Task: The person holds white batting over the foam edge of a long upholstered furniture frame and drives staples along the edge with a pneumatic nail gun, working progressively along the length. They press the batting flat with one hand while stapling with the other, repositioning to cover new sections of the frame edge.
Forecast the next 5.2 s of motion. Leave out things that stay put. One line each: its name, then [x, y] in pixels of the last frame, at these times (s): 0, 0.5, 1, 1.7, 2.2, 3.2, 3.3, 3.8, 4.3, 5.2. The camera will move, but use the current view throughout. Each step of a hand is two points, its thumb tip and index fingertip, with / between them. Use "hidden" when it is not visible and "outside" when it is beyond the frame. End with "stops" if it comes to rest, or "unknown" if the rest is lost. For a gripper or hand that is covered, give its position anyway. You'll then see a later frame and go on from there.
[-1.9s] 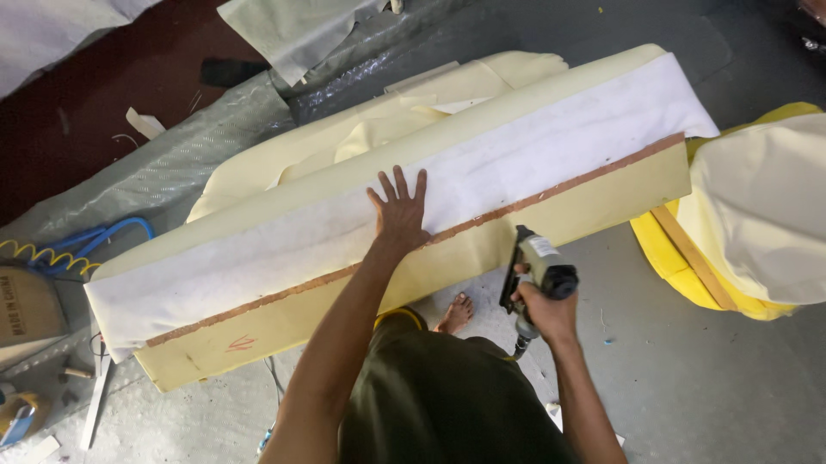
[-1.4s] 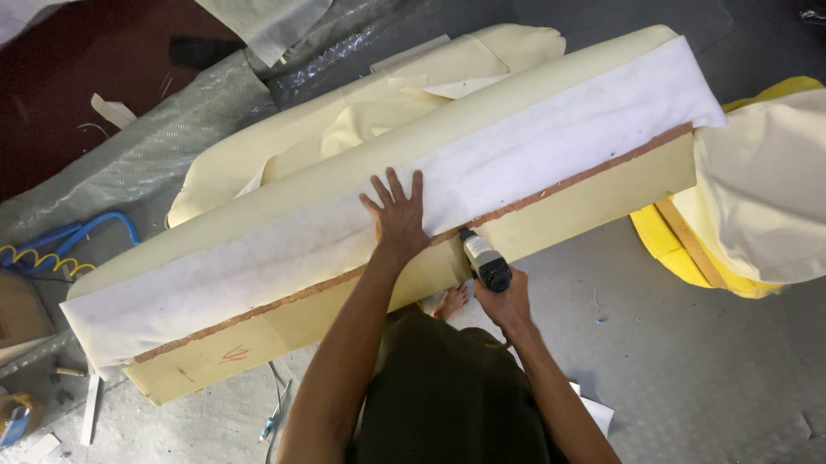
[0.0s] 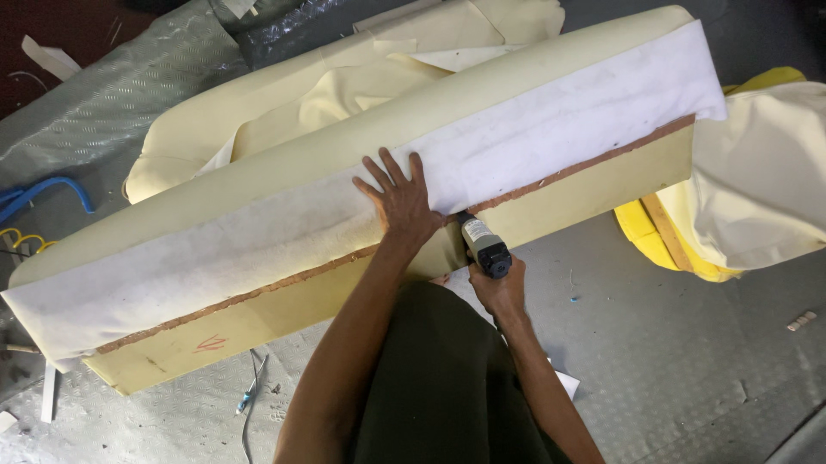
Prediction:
left hand: [452, 221]/[409, 153] [451, 223]/[411, 158] [453, 223]/[415, 158] [446, 223]/[412, 155] [449, 222]/[415, 157] [447, 223]/[420, 156] [448, 225]/[420, 157] [459, 222]/[422, 157] [439, 217]/[422, 157] [437, 226]/[427, 152]
right hand: [474, 264]/[472, 251] [481, 267]/[476, 254] [482, 260]/[485, 261] [476, 265]/[471, 258] [476, 261]/[477, 256] [473, 269]/[470, 263] [473, 269]/[470, 263] [473, 275]/[470, 265] [469, 273]/[467, 264] [462, 271]/[458, 264]

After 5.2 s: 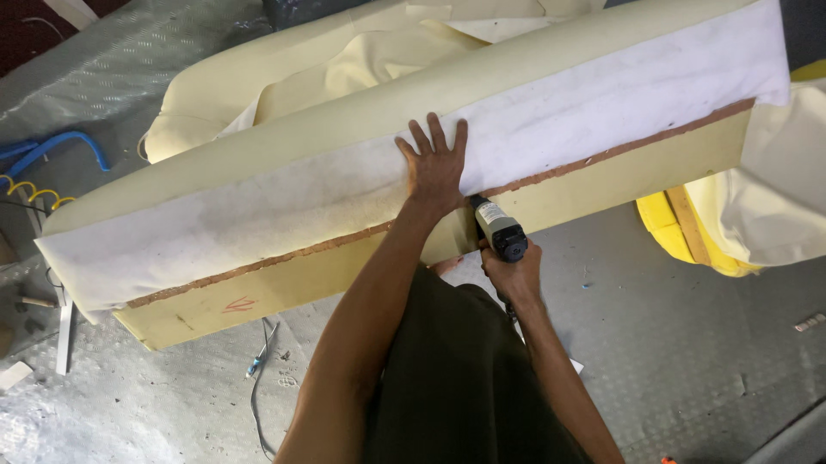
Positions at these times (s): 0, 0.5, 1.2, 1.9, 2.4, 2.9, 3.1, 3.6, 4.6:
pneumatic staple gun: [499, 229] [501, 230] [490, 234] [488, 236] [484, 239] [484, 242] [485, 240] [478, 240] [473, 244]
right hand: [489, 249]/[484, 242] [486, 244]/[493, 244] [481, 250]/[476, 246] [479, 257]/[475, 250] [472, 256]/[470, 249] [469, 255]/[475, 250] [473, 252]/[476, 247] [469, 260]/[467, 248] [465, 262]/[462, 253]

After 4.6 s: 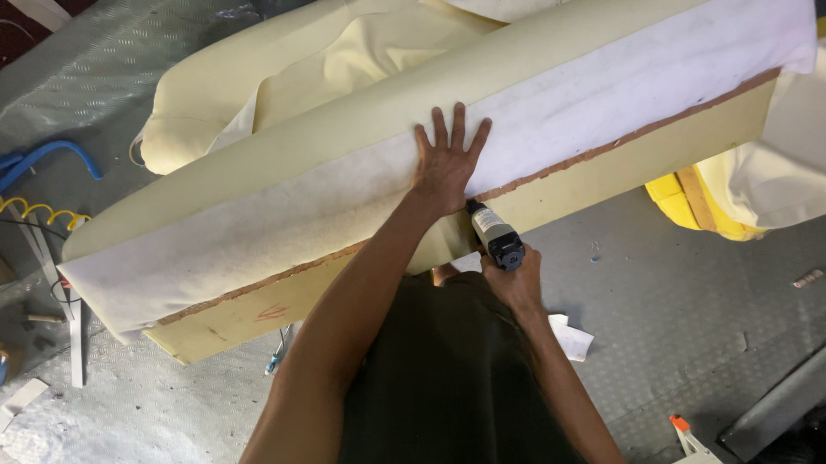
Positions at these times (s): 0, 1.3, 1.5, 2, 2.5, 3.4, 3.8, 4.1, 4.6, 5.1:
pneumatic staple gun: [496, 237] [489, 240] [488, 238] [479, 248] [481, 245] [474, 245] [475, 256] [469, 252] [472, 247] [463, 253]
left hand: [466, 199]/[485, 120] [456, 199]/[486, 125] [454, 197]/[486, 125] [450, 206]/[479, 129] [449, 206]/[478, 134] [442, 208]/[475, 134] [448, 209]/[475, 133] [434, 204]/[476, 133] [430, 203]/[477, 134] [423, 222]/[475, 139]
right hand: [488, 256]/[484, 246] [477, 256]/[479, 247] [475, 252]/[483, 250] [473, 265]/[480, 262] [472, 262]/[472, 252] [470, 264]/[474, 261] [467, 271]/[471, 260] [464, 272]/[470, 264] [463, 265]/[468, 259] [457, 271]/[464, 264]

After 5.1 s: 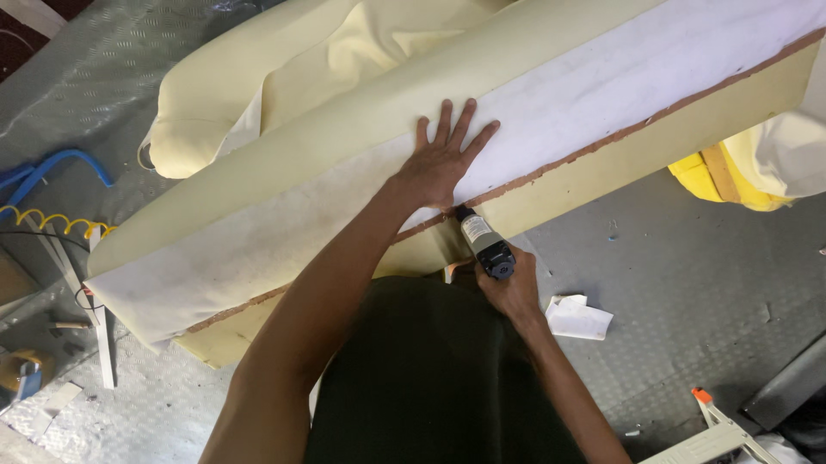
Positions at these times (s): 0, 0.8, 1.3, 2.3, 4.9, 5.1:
pneumatic staple gun: [485, 245] [483, 247] [516, 254] [672, 297] hidden hidden
white-backed cream upholstery fabric: [456, 152] [452, 154] [456, 151] [468, 226] hidden [336, 191]
left hand: [441, 215]/[494, 125] [451, 207]/[494, 127] [461, 197]/[458, 101] [490, 239]/[480, 226] unknown
right hand: [479, 264]/[487, 257] [477, 265]/[484, 256] [503, 271]/[510, 262] [637, 297]/[663, 268] unknown

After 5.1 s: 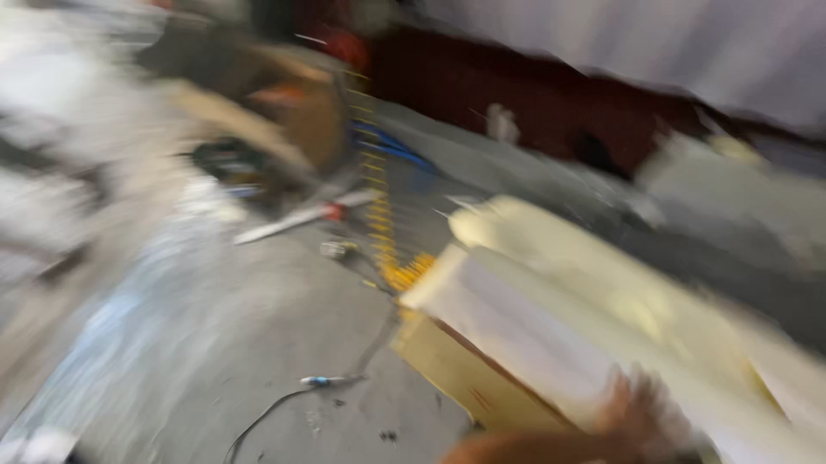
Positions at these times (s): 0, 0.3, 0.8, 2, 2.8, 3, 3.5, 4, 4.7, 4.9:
white-backed cream upholstery fabric: [619, 393] [674, 448] outside outside outside outside outside outside outside outside
left hand: outside/[690, 386] outside/[684, 424] outside/[688, 424] outside/[708, 451] outside/[704, 451] outside/[705, 450] outside/[699, 450] outside/[706, 449] outside/[701, 452] outside/[712, 452]
right hand: outside/[691, 447] outside outside outside outside outside outside outside outside outside

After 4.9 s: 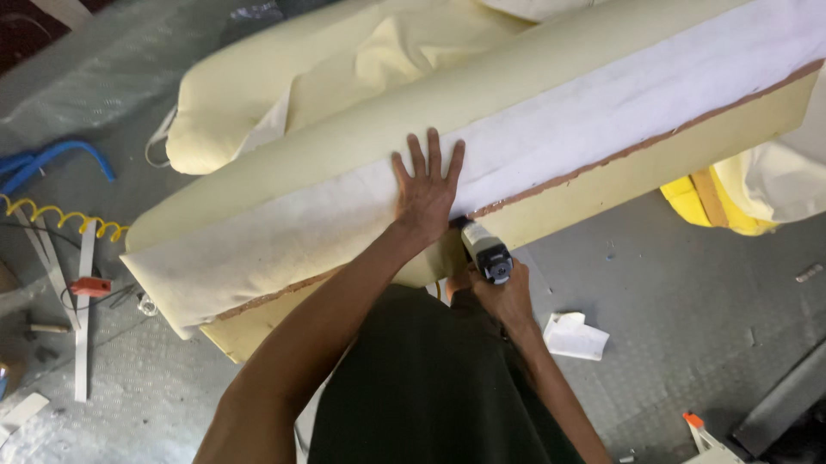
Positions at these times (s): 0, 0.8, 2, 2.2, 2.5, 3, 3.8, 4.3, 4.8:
pneumatic staple gun: [484, 253] [478, 256] [472, 259] [472, 260] [472, 262] [467, 261] [461, 264] [464, 269] [452, 267]
left hand: [445, 214]/[459, 140] [434, 216]/[457, 146] [440, 220]/[457, 147] [436, 216]/[457, 147] [432, 217]/[456, 145] [427, 225]/[456, 150] [424, 226]/[453, 151] [425, 233]/[445, 157] [417, 236]/[442, 160]
right hand: [474, 271]/[480, 264] [470, 276]/[466, 265] [464, 279]/[460, 271] [461, 277]/[459, 272] [464, 280]/[462, 269] [460, 282]/[455, 274] [453, 284]/[450, 276] [455, 287]/[450, 280] [442, 286]/[441, 284]

